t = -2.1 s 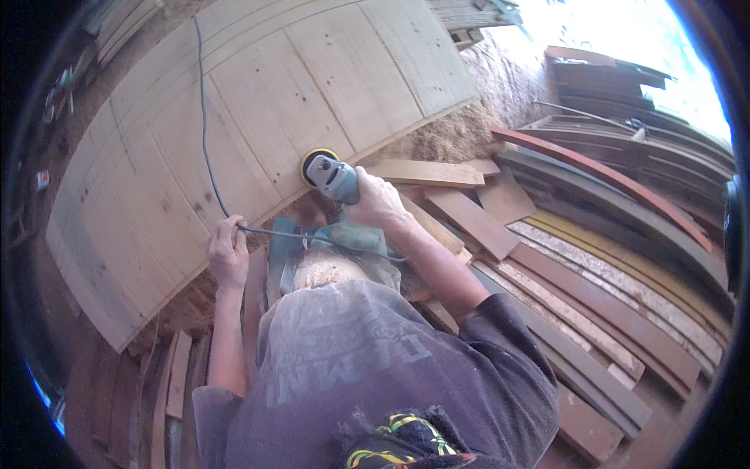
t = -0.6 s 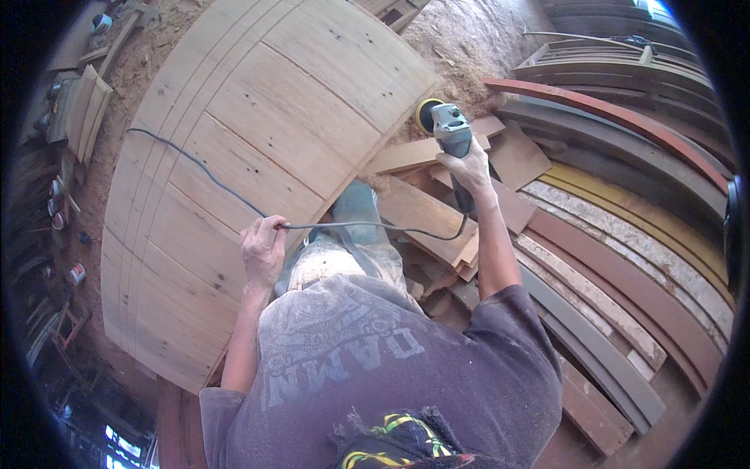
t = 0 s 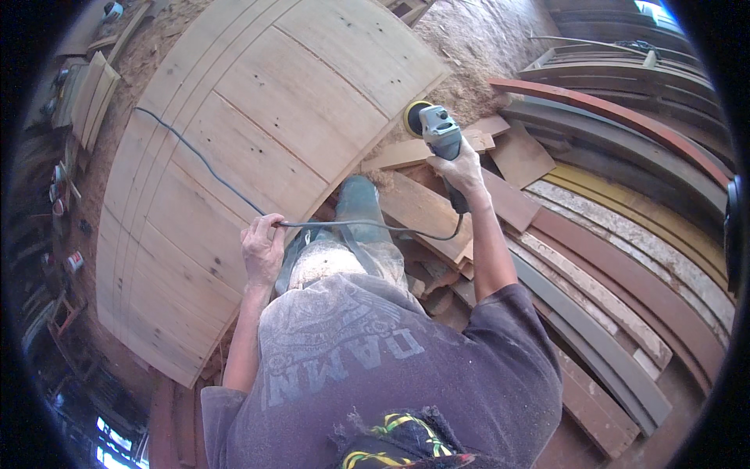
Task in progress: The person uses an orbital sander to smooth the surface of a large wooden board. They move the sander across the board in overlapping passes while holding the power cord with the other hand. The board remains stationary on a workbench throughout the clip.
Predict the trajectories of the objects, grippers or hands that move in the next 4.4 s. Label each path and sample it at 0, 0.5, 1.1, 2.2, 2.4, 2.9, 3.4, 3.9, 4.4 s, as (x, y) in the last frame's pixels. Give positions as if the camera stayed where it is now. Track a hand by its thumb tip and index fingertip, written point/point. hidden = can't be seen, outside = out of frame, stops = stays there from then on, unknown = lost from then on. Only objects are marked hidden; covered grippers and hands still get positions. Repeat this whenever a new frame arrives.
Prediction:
grey electric sander with yellow disc: (442, 135) (395, 168) (349, 212) (383, 178) (417, 161) (324, 217) (342, 180) (415, 114) (481, 92)
dark power cord: (272, 220) (266, 237) (257, 259) (264, 253) (263, 253) (250, 263) (251, 261) (275, 221) (286, 200)
left hand: (282, 227)/(280, 219) (276, 240)/(273, 233) (264, 262)/(261, 254) (270, 257)/(268, 249) (270, 256)/(267, 248) (257, 264)/(253, 258) (258, 262)/(255, 257) (282, 225)/(280, 219) (285, 203)/(283, 196)
right hand: (431, 157)/(442, 139) (395, 195)/(406, 173) (361, 239)/(368, 216) (384, 204)/(397, 183) (408, 188)/(423, 171) (334, 243)/(343, 218) (356, 204)/(364, 181) (415, 138)/(427, 117) (465, 107)/(472, 101)

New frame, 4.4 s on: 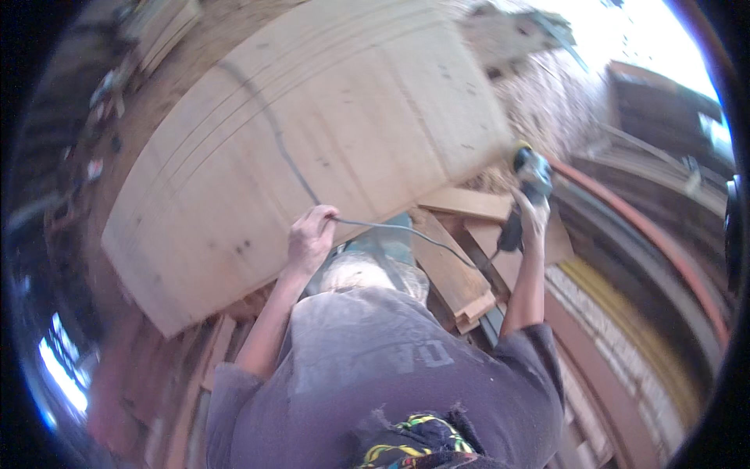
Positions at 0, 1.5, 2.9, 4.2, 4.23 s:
grey electric sander with yellow disc: (533, 179) (175, 301) (133, 319) (108, 293) (109, 298)
dark power cord: (333, 218) (156, 372) (106, 370) (76, 279) (76, 277)
left hand: (331, 220)/(332, 213) (166, 379)/(164, 371) (114, 375)/(112, 373) (73, 276)/(72, 265) (74, 274)/(73, 263)
right hand: (515, 188)/(523, 184) (190, 319)/(187, 291) (144, 335)/(145, 321) (107, 304)/(112, 292) (108, 307)/(113, 296)

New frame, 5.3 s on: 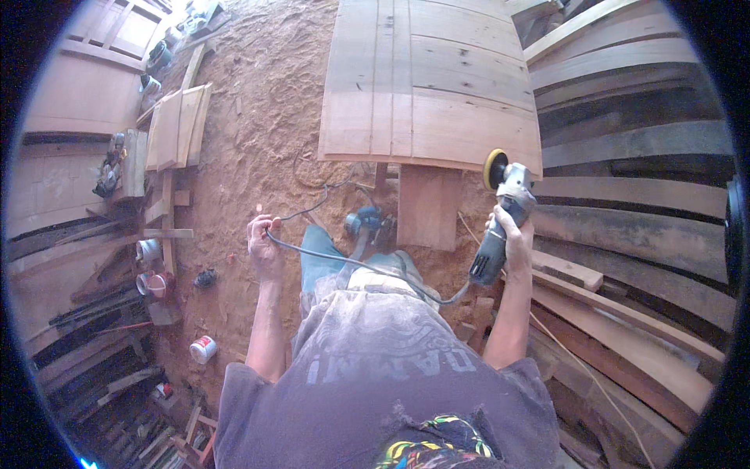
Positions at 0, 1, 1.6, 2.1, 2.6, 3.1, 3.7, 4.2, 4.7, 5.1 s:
grey electric sander with yellow disc: (513, 197) (412, 172) (516, 188) (509, 178) (448, 176) (548, 182) (423, 147) (544, 172) (453, 152) (525, 173)
dark power cord: (279, 242) (280, 199) (375, 221) (323, 215) (338, 213) (374, 206) (332, 217) (369, 211) (354, 218) (361, 219)
left hand: (277, 220)/(272, 224) (292, 175)/(286, 174) (353, 182)/(336, 150) (313, 169)/(307, 162) (323, 165)/(313, 149) (331, 159)/(320, 144) (331, 169)/(327, 150) (320, 167)/(317, 151) (320, 167)/(319, 154) (309, 167)/(308, 153)
right hand: (496, 208)/(497, 205) (403, 194)/(427, 180) (502, 203)/(520, 197) (489, 195)/(499, 190) (441, 197)/(462, 184) (528, 192)/(533, 197) (416, 168)/(438, 158) (522, 181)/(528, 189) (450, 172)/(469, 165) (513, 188)/(528, 186)

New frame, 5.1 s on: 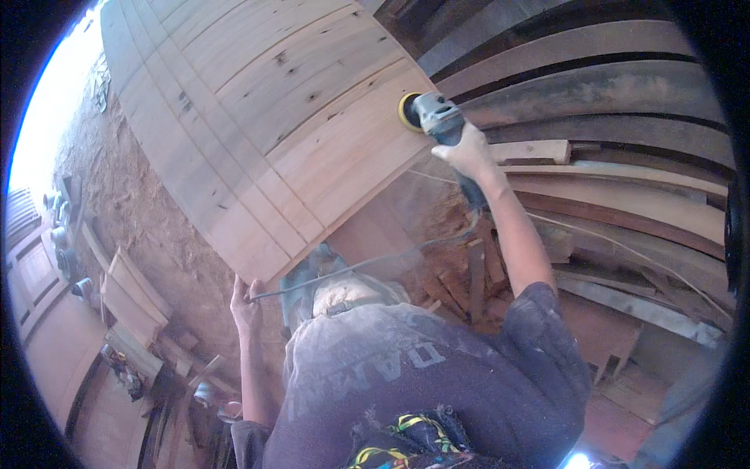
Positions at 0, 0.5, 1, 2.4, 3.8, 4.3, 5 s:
grey electric sander with yellow disc: (439, 121) (302, 187) (432, 94) (254, 178) (412, 125) (375, 180) (287, 169)
dark power cord: (328, 276) (284, 285) (324, 262) (277, 273) (299, 270) (307, 302) (247, 318)
left hand: (254, 279)/(241, 265) (253, 272)/(247, 260) (257, 274)/(246, 259) (261, 258)/(240, 243) (254, 261)/(236, 248) (242, 284)/(219, 273) (179, 289)/(190, 270)
right hand: (437, 149)/(450, 130) (334, 205)/(339, 176) (423, 125)/(432, 115) (282, 197)/(287, 167) (402, 160)/(416, 151) (390, 211)/(399, 183) (297, 204)/(302, 168)

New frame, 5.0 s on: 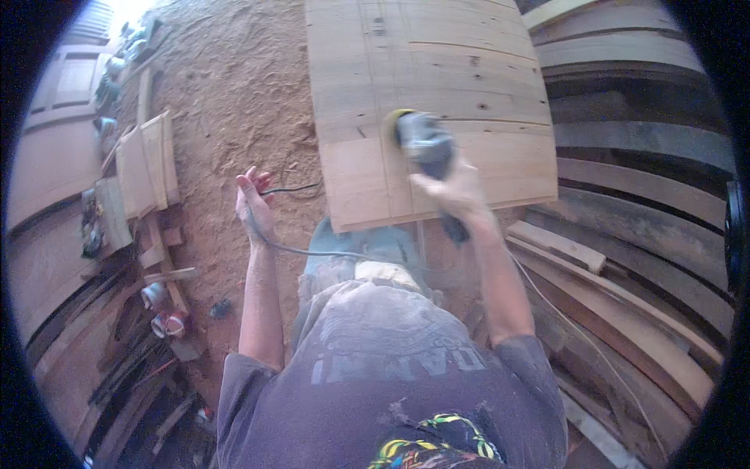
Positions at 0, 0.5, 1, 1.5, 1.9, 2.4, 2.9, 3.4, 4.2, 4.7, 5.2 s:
grey electric sander with yellow disc: (427, 144) (480, 122) (494, 111) (533, 120) (450, 92) (547, 107) (387, 70) (538, 78) (526, 68) (357, 54) (506, 61)
dark power cord: (284, 249) (340, 202) (357, 200) (396, 195) (339, 215) (392, 195) (346, 226) (389, 185) (396, 184) (350, 227) (391, 193)
left hand: (238, 177)/(253, 169) (299, 127)/(300, 131) (306, 122)/(299, 127) (306, 130)/(302, 136) (302, 126)/(307, 131) (305, 137)/(303, 140) (308, 134)/(310, 133) (308, 134)/(304, 134) (310, 142)/(304, 140) (316, 131)/(314, 129) (311, 141)/(305, 141)
right hand: (420, 177)/(436, 152) (473, 148)/(490, 132) (483, 140)/(492, 134) (521, 139)/(532, 134) (449, 119)/(462, 107) (531, 123)/(539, 123) (405, 99)/(417, 82) (523, 97)/(532, 99) (517, 88)/(526, 86) (376, 78)/(388, 62) (501, 83)/(512, 82)

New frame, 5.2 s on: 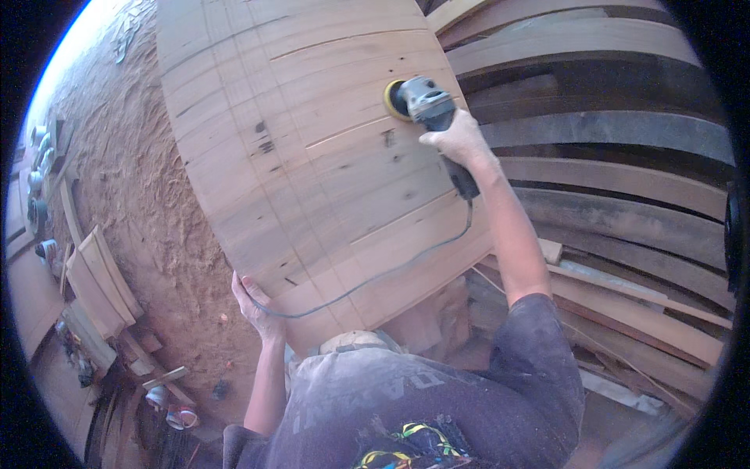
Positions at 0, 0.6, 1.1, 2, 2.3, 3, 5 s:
grey electric sander with yellow disc: (428, 106) (293, 160) (470, 118) (442, 126) (413, 151) (467, 167) (299, 166)
dark power cord: (340, 297) (312, 336) (334, 289) (338, 309) (322, 323) (329, 315) (319, 354)
left hand: (246, 277)/(240, 267) (241, 268)/(238, 256) (244, 274)/(239, 263) (247, 285)/(256, 275) (246, 276)/(253, 269) (247, 283)/(259, 277) (271, 288)/(271, 276)
right hand: (427, 140)/(438, 128) (326, 187)/(336, 158) (455, 148)/(465, 142) (443, 162)/(452, 151) (410, 186)/(417, 172) (448, 200)/(456, 192) (300, 206)/(319, 165)

